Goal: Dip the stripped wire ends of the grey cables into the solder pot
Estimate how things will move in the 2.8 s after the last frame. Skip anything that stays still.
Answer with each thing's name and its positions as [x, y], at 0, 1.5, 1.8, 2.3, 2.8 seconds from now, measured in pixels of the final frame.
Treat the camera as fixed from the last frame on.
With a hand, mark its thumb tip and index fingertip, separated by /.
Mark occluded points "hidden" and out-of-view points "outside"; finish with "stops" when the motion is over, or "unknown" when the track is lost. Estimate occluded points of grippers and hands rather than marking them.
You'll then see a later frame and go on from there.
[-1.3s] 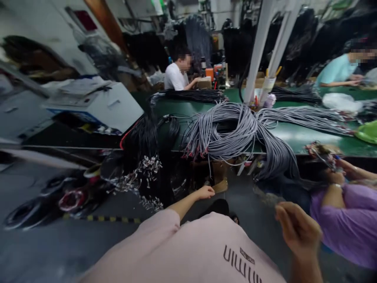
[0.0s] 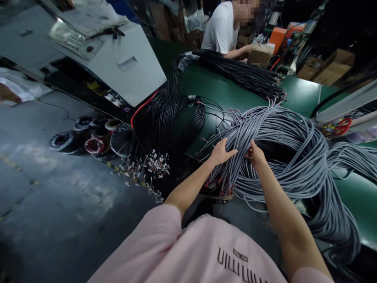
coiled grey cable bundle: [244, 141] [246, 143] [249, 143] [266, 152] [260, 147]
left hand: [236, 150]/[227, 138] [229, 154]/[225, 144] [238, 167]/[235, 151] [247, 174]/[247, 163] [238, 152]/[238, 149]
right hand: [251, 139]/[248, 147] [247, 140]/[241, 145] [248, 144]/[238, 147] [265, 170]/[260, 168] [266, 148]/[255, 151]

